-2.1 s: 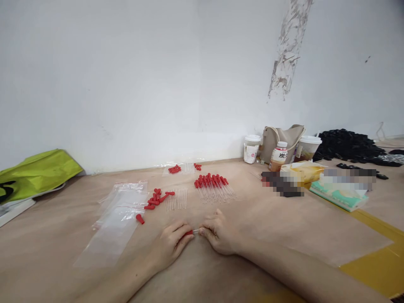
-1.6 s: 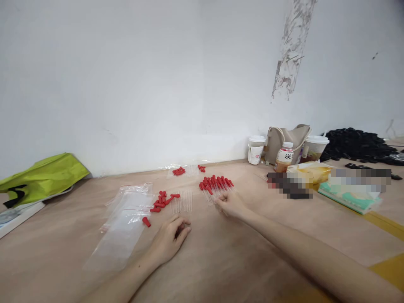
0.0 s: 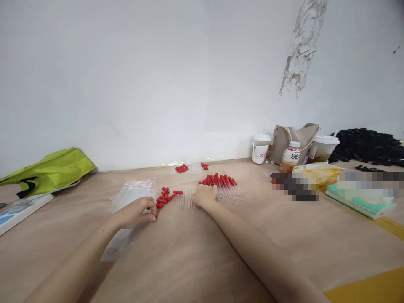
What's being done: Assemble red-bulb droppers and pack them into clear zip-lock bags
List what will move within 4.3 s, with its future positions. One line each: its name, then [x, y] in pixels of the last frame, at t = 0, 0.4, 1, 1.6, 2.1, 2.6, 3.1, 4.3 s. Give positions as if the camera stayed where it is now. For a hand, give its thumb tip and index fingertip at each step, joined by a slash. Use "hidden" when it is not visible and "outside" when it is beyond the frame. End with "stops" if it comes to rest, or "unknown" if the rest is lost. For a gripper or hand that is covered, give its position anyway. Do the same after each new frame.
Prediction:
red rubber bulb: [153, 216] [187, 216] [190, 220] [190, 225] [190, 228] [191, 224] [204, 185] hidden
clear glass dropper tube: hidden hidden [202, 216] [202, 222] [200, 225] [200, 221] [208, 191] hidden
left hand: [156, 216]/[156, 217] [188, 217]/[188, 218] [193, 221]/[194, 226] [196, 227]/[197, 230] [196, 227]/[196, 230] [194, 223]/[195, 222] [189, 221]/[182, 229] [179, 192]/[183, 190]

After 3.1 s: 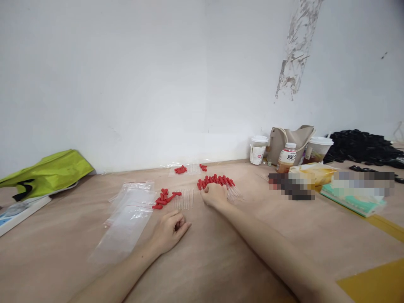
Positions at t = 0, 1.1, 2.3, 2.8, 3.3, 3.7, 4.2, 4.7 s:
red rubber bulb: hidden [179, 192] [178, 224] [187, 224] [185, 227] [186, 230] [186, 226] [199, 186]
clear glass dropper tube: hidden hidden [199, 219] [198, 222] [196, 225] [196, 228] [196, 225] [203, 193]
left hand: [188, 221]/[181, 230] [179, 193]/[182, 191] [177, 228]/[178, 221] [186, 227]/[191, 226] [189, 228]/[192, 229] [192, 231]/[194, 232] [190, 229]/[194, 226] [176, 219]/[178, 211]
right hand: [205, 191]/[206, 195] [194, 194]/[195, 195] [209, 220]/[203, 220] [208, 224]/[202, 224] [207, 224]/[201, 227] [203, 227]/[200, 231] [203, 226]/[205, 230] [200, 190]/[202, 195]

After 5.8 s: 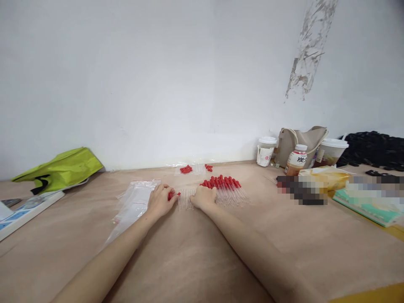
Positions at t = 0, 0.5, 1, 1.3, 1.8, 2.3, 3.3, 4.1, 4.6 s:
red rubber bulb: [171, 195] [173, 194] [187, 219] [189, 222] [189, 228] [188, 232] [202, 186] hidden hidden
clear glass dropper tube: hidden hidden [206, 212] [200, 219] [199, 226] [198, 230] [204, 196] hidden hidden
left hand: [177, 194]/[175, 195] [180, 191]/[178, 194] [189, 221]/[193, 220] [190, 224]/[194, 225] [192, 229]/[195, 234] [194, 233]/[197, 236] [184, 218]/[186, 218] [175, 187]/[175, 187] [180, 189]/[179, 194]
right hand: [193, 195]/[197, 196] [193, 195]/[196, 196] [213, 214]/[207, 211] [210, 220]/[204, 221] [209, 225]/[203, 228] [206, 228]/[203, 234] [206, 191]/[208, 196] [191, 198]/[197, 198] [195, 198]/[199, 199]

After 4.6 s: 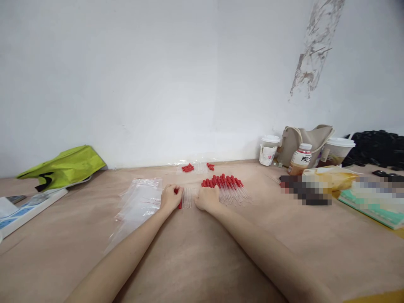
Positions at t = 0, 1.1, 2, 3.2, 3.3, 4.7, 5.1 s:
red rubber bulb: [176, 191] [195, 198] [183, 217] [191, 225] [190, 225] [212, 182] hidden
clear glass dropper tube: hidden [218, 195] [203, 212] [202, 223] [203, 223] [215, 188] hidden
left hand: [182, 188]/[181, 193] [196, 198]/[193, 196] [188, 218]/[185, 217] [194, 226]/[198, 229] [194, 226]/[198, 228] [189, 226]/[192, 226] [189, 226]/[192, 225]
right hand: [197, 197]/[201, 198] [223, 200]/[225, 206] [212, 218]/[210, 221] [213, 222]/[209, 226] [213, 222]/[211, 226] [216, 186]/[217, 190] [212, 188]/[213, 188]

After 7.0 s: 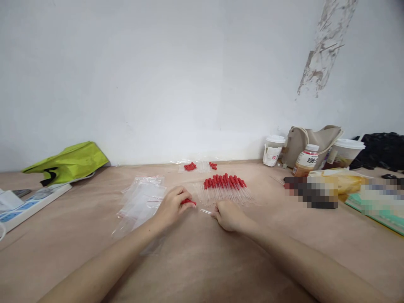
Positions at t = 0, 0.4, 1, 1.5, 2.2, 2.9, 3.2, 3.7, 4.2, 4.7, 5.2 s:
red rubber bulb: [191, 203] [194, 218] [191, 215] [196, 222] [199, 225] [210, 196] [215, 182] hidden hidden hidden hidden
clear glass dropper tube: [207, 212] [206, 217] [204, 215] [205, 220] [206, 224] [218, 203] [218, 189] hidden hidden hidden hidden
red rubber bulb: hidden hidden hidden hidden hidden hidden hidden hidden hidden [170, 203] [189, 210]
left hand: [194, 203]/[192, 205] [195, 217]/[198, 223] [196, 217]/[196, 219] [200, 223]/[201, 227] [202, 225]/[202, 227] [192, 218]/[196, 208] [192, 219]/[194, 216] [192, 219]/[194, 216] [177, 202]/[178, 201] [175, 204]/[176, 198] [190, 212]/[189, 212]
right hand: [214, 213]/[218, 216] [216, 219]/[210, 216] [215, 217]/[208, 218] [215, 217]/[208, 219] [216, 223]/[213, 227] [223, 204]/[222, 208] [220, 185]/[222, 192] [213, 186]/[215, 189] [206, 192]/[208, 195] [206, 195]/[205, 198] [227, 203]/[221, 202]

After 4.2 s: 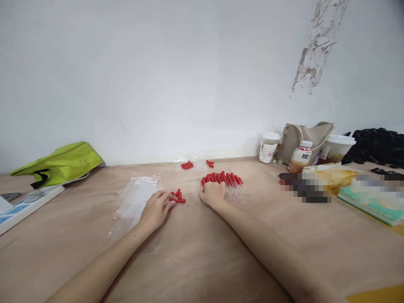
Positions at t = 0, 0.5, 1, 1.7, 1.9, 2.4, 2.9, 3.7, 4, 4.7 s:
red rubber bulb: hidden [167, 202] [186, 209] [195, 214] [194, 215] [195, 222] [193, 225] [199, 208] [198, 182] hidden
clear glass dropper tube: hidden hidden [213, 196] [207, 212] [207, 214] [206, 219] [206, 222] [208, 216] [202, 191] hidden
left hand: [174, 201]/[175, 200] [172, 202]/[173, 197] [187, 210]/[186, 210] [195, 217]/[199, 213] [197, 217]/[199, 217] [199, 223]/[202, 226] [200, 226]/[202, 227] [191, 213]/[192, 202] [177, 230]/[176, 210] [177, 217]/[173, 214]
right hand: [203, 190]/[205, 192] [203, 193]/[202, 196] [224, 200]/[218, 199] [220, 213]/[216, 215] [218, 214]/[215, 217] [219, 217]/[212, 220] [216, 221]/[214, 227] [215, 216]/[218, 222] [203, 192]/[205, 197] [194, 191]/[196, 191]

